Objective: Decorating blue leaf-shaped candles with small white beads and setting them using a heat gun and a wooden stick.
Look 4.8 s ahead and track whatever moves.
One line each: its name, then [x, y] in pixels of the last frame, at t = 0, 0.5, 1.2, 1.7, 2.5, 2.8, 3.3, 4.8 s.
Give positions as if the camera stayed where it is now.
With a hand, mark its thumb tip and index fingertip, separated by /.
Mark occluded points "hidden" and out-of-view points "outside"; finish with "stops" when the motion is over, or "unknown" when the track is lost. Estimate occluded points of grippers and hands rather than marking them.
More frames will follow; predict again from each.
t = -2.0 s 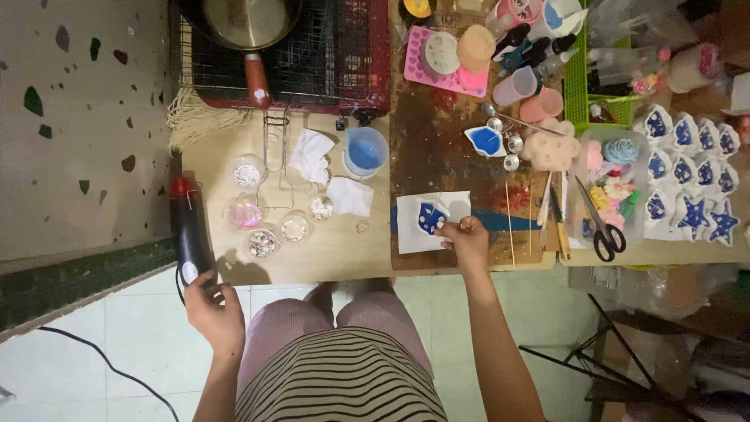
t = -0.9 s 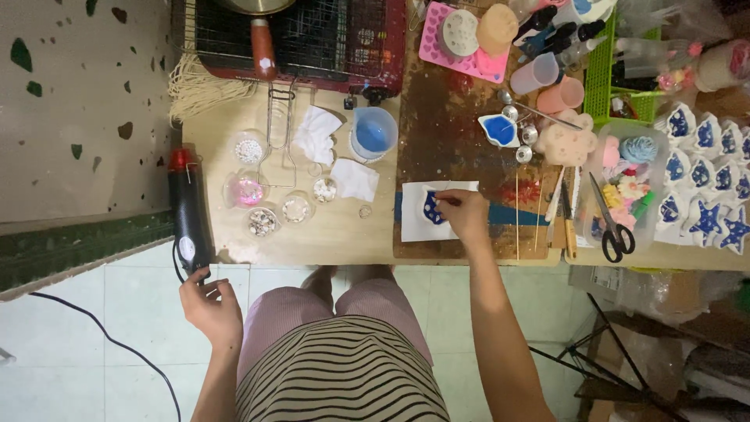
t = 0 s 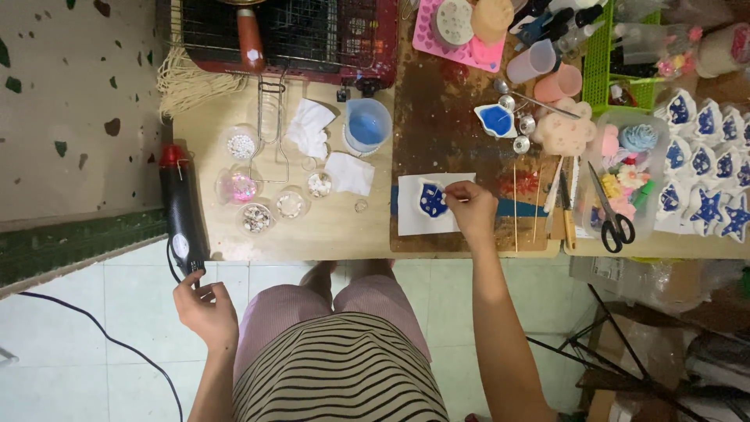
left hand: [214, 286]/[200, 274] [214, 287]/[201, 275] [215, 288]/[203, 276] [214, 289]/[203, 277] [219, 294]/[209, 282] [219, 295]/[210, 281] [220, 294]/[212, 281] [226, 294]/[217, 279]
right hand: [449, 197]/[450, 189] [446, 210]/[450, 204] [446, 213]/[449, 205] [449, 215]/[456, 212] [368, 233]/[363, 216] [362, 233]/[352, 212] [376, 229]/[380, 222] [444, 199]/[460, 196]

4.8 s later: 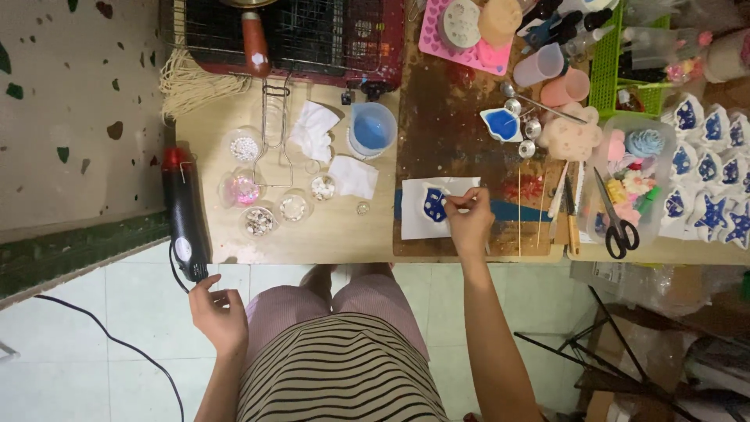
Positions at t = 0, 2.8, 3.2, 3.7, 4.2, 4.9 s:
left hand: [229, 293]/[220, 278] [207, 325]/[198, 321] [208, 302]/[198, 296] [210, 304]/[200, 295] [209, 303]/[199, 296] [210, 348]/[192, 346]
right hand: [450, 200]/[466, 197] [372, 209]/[379, 201] [419, 199]/[425, 195] [416, 208]/[426, 197] [418, 209]/[424, 197] [215, 148]/[212, 151]

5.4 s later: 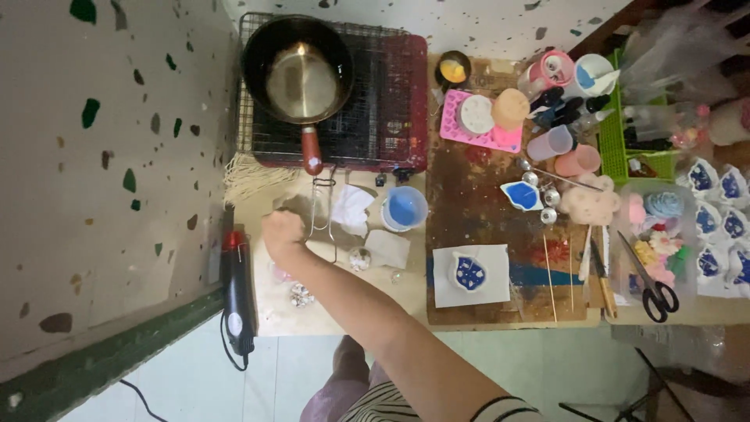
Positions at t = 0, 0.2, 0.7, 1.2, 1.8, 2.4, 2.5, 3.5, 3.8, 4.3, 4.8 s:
thin wooden stick: [550, 278] [550, 278] [550, 278] [550, 278] [550, 278] [550, 278] [550, 278] [509, 262] [508, 263] [509, 268] [497, 276]
right hand: [275, 225]/[274, 227] [266, 246]/[265, 247] [468, 286]/[465, 274] [469, 278]/[474, 261] [473, 273]/[486, 255] [462, 269]/[480, 253] [461, 272]/[480, 254] [511, 272]/[511, 266] [486, 274]/[484, 264] [485, 278]/[482, 272] [471, 284]/[475, 281]

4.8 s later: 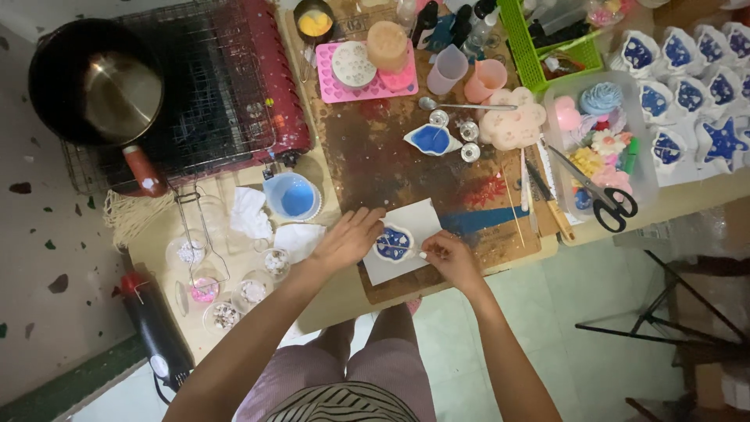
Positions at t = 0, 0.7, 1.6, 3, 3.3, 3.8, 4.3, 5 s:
left hand: [372, 238]/[376, 228] [383, 252]/[378, 242] [376, 251]/[372, 243] [379, 253]/[377, 247] [381, 255]/[379, 251] [382, 259]/[381, 254] [386, 259]/[385, 256] [393, 261]/[389, 260]

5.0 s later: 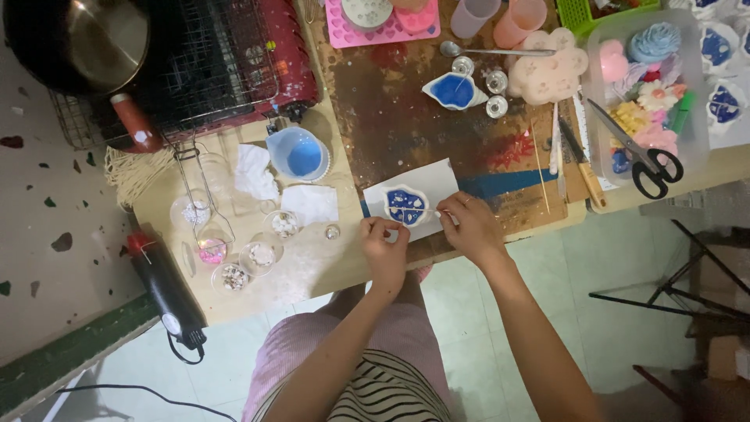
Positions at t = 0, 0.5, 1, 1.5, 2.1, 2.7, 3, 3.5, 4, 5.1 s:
thin wooden stick: [540, 170] [540, 170] [532, 173] [522, 203] [423, 257] [448, 240] [443, 239] [445, 238] [450, 237] [488, 220]
left hand: [404, 229]/[399, 228] [398, 227]/[390, 220] [379, 234]/[373, 229] [375, 227]/[372, 218] [391, 248]/[405, 241] [398, 235]/[375, 182] [396, 231]/[379, 184] stops
right hand: [443, 215]/[441, 209] [435, 217]/[434, 204] [542, 193]/[542, 186] [523, 212]/[530, 204] [423, 265]/[417, 247] [428, 233]/[427, 224] [425, 233]/[424, 222] [427, 231]/[426, 222] [427, 232]/[426, 223] [500, 217]/[496, 218]

